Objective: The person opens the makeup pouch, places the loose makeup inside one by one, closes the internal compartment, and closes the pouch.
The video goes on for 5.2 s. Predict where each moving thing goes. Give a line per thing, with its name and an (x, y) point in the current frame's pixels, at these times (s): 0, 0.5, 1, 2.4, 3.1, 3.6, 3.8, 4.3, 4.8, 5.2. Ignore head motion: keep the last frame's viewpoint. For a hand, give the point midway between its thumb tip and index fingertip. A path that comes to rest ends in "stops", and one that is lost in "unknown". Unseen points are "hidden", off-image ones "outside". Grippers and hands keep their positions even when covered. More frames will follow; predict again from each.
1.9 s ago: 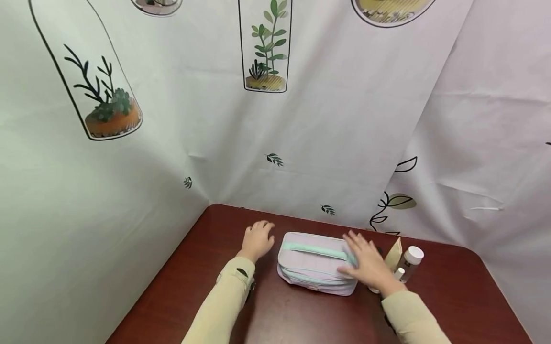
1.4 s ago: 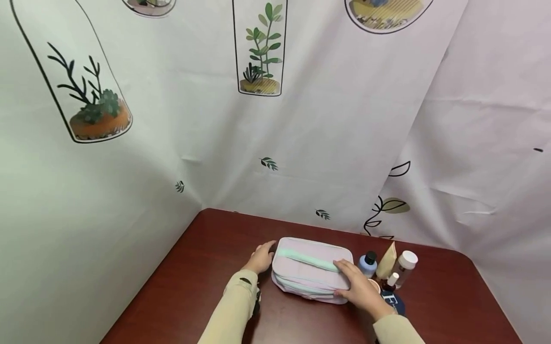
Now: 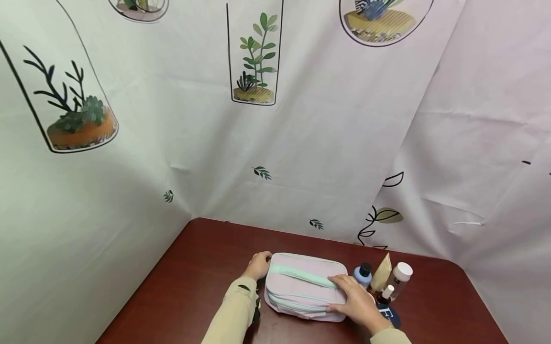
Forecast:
left hand: (270, 262) (267, 265) (262, 271) (256, 275) (258, 277) (259, 279) (260, 278) (261, 279) (268, 280) (271, 280)
right hand: (324, 298) (322, 299) (322, 296) (321, 284) (320, 283) (320, 284) (320, 285) (319, 286) (319, 287) (313, 294)

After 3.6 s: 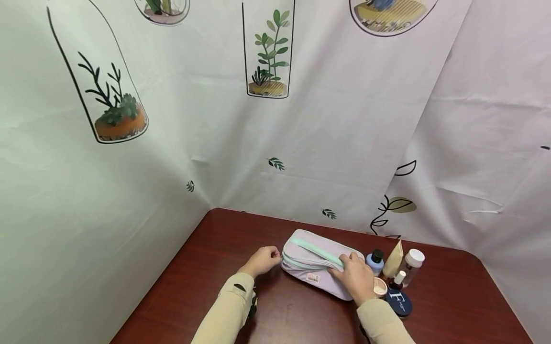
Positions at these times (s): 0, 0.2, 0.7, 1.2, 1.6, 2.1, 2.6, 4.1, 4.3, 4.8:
left hand: (274, 263) (275, 263) (276, 263) (283, 265) (285, 265) (286, 261) (289, 258) (295, 260) (296, 262) (297, 268)
right hand: (332, 270) (332, 270) (331, 272) (331, 272) (326, 279) (335, 293) (333, 298) (330, 293) (329, 290) (328, 286)

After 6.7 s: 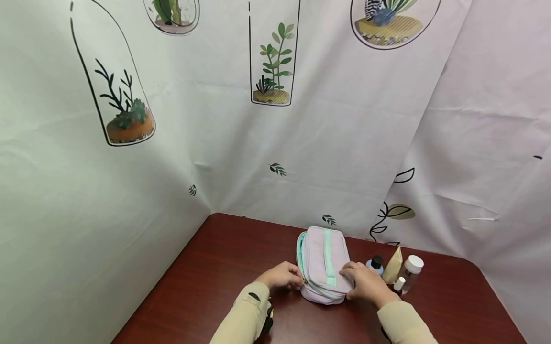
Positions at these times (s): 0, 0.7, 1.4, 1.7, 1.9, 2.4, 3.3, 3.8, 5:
lilac makeup pouch with mint lining: (325, 266) (321, 262) (319, 263) (318, 263) (318, 261) (317, 257) (317, 253) (317, 252) (326, 266)
left hand: (299, 289) (302, 284) (295, 296) (293, 293) (289, 286) (291, 279) (296, 276) (303, 275) (299, 271)
right hand: (342, 290) (341, 281) (334, 282) (330, 274) (330, 269) (324, 264) (320, 263) (315, 264) (342, 290)

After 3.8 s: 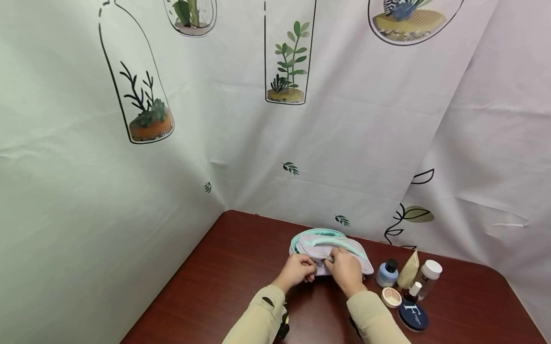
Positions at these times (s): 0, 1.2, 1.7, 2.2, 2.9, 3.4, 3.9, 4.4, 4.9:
lilac makeup pouch with mint lining: (329, 252) (339, 267) (333, 268) (334, 270) (336, 280) stops
left hand: (314, 275) (311, 270) (340, 296) (294, 253) (287, 245) (296, 231) (304, 238) stops
right hand: (327, 265) (354, 292) (363, 279) (371, 287) (378, 269) (377, 250) (374, 262) (404, 265) (418, 288)

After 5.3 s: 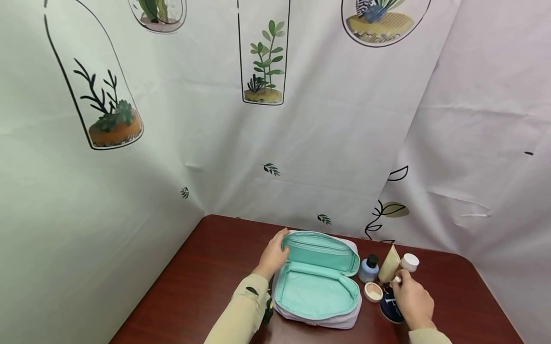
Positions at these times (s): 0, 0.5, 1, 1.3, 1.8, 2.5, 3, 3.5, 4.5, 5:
small dark bottle with white cap: (395, 284) (384, 274) (344, 252) (332, 244) (321, 252) (311, 250) (307, 245) (302, 253) (295, 259) hidden
left hand: (285, 240) (288, 240) (294, 241) (296, 240) (296, 246) (293, 246) (290, 240) (289, 243) (288, 241) (293, 247)
right hand: (398, 284) (387, 272) (346, 254) (332, 249) (323, 253) (312, 253) (309, 242) (305, 253) (296, 260) (303, 263)

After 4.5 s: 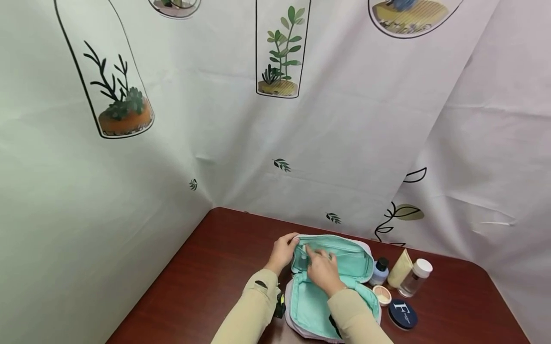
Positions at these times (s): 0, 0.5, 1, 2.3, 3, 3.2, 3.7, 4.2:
small round cream jar: (381, 295) (381, 295) (381, 294) (374, 279) (331, 248) (328, 250) (323, 256) (322, 263)
right hand: (305, 260) (311, 263) (379, 296) (369, 279) (328, 252) (325, 253) (322, 261) (323, 269)

